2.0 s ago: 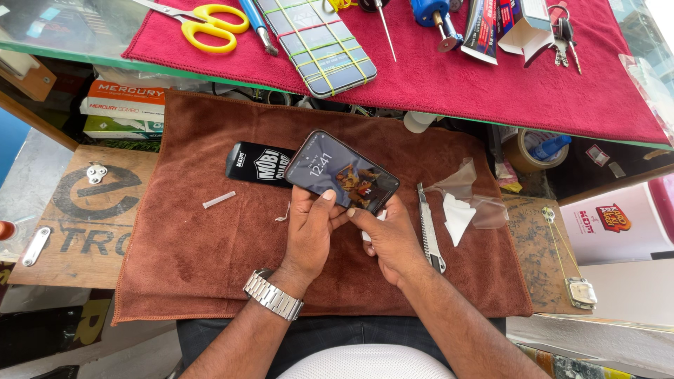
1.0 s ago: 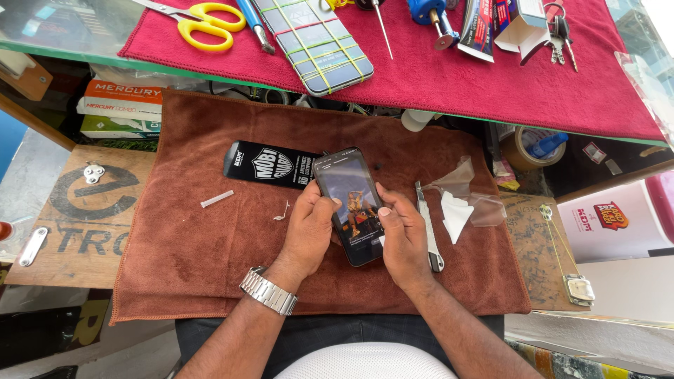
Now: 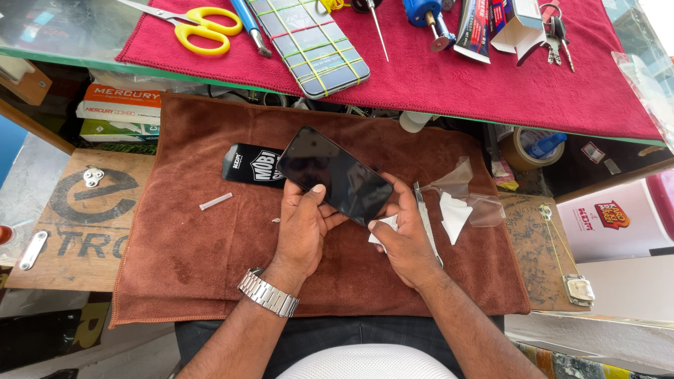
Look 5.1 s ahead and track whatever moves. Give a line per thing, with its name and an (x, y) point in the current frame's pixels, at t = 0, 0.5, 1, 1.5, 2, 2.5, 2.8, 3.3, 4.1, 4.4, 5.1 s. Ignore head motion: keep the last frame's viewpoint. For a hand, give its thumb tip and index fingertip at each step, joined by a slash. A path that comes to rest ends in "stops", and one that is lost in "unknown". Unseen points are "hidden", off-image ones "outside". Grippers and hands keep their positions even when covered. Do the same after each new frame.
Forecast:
black smartphone: (335, 176) (340, 176) (334, 175) (330, 178) (318, 198) (325, 193) (333, 198) (344, 211) (329, 200) (329, 202) (337, 207)
crumpled white cleaning wipe: (382, 230) (384, 229) (382, 232) (395, 224) (336, 246) (324, 252) (314, 214) (354, 128) (316, 244) (318, 265) (405, 224)
left hand: (319, 185)/(320, 168) (323, 186)/(324, 168) (317, 185)/(320, 170) (312, 185)/(315, 169) (278, 174)/(334, 174) (273, 171)/(347, 179) (301, 172)/(350, 181) (309, 171)/(367, 185) (293, 171)/(356, 182) (284, 170)/(355, 182) (298, 169)/(365, 176)
right hand: (371, 224)/(385, 176) (374, 223)/(388, 178) (373, 223)/(373, 190) (396, 220)/(400, 195) (338, 250)/(341, 242) (319, 252)/(327, 250) (315, 213)/(324, 210) (369, 123)/(366, 121) (316, 247)/(316, 239) (320, 269)/(317, 264) (415, 217)/(408, 215)

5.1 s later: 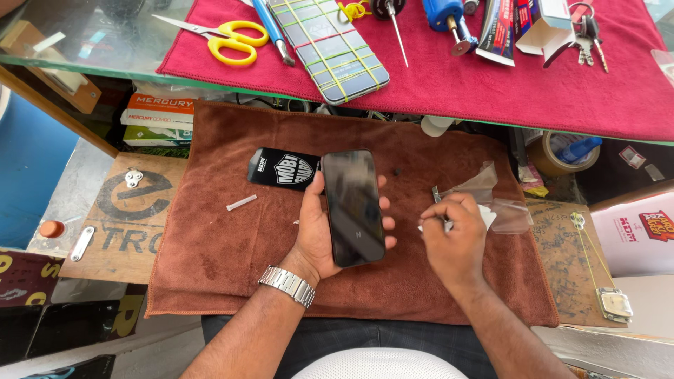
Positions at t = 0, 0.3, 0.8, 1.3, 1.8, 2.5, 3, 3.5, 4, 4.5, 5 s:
black smartphone: (353, 208) (366, 216) (370, 224) (370, 222) (375, 224) stops
crumpled white cleaning wipe: (422, 226) (427, 209) (384, 181) (413, 149) (427, 183) (426, 178) (426, 181) (426, 182) (427, 182) (426, 183) (423, 195)
left hand: (316, 171)/(381, 178) (334, 177)/(396, 191) (346, 183)/(400, 206) (344, 180)/(405, 203) (349, 178)/(403, 205) (355, 183)/(405, 218) stops
right hand: (433, 220)/(426, 218) (433, 192)/(419, 176) (386, 182)/(376, 170) (414, 162)/(407, 147) (420, 182)/(402, 173) (419, 192)/(410, 184) (417, 193)/(412, 185) (421, 193)/(407, 183) (420, 194)/(410, 184) (418, 193)/(412, 184) (413, 190)/(409, 182)

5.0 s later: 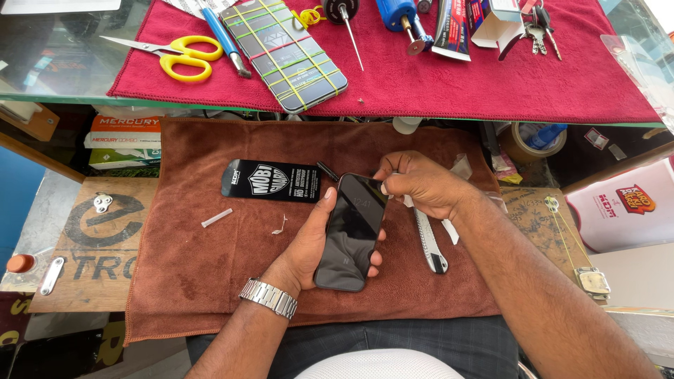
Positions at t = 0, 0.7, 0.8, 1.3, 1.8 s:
crumpled white cleaning wipe: (396, 194) (384, 178) (389, 175) (396, 203) (404, 200)
right hand: (385, 190)/(381, 183) (361, 163)/(359, 173) (379, 158)/(364, 164) (385, 188)/(372, 185) (390, 193)/(381, 187)

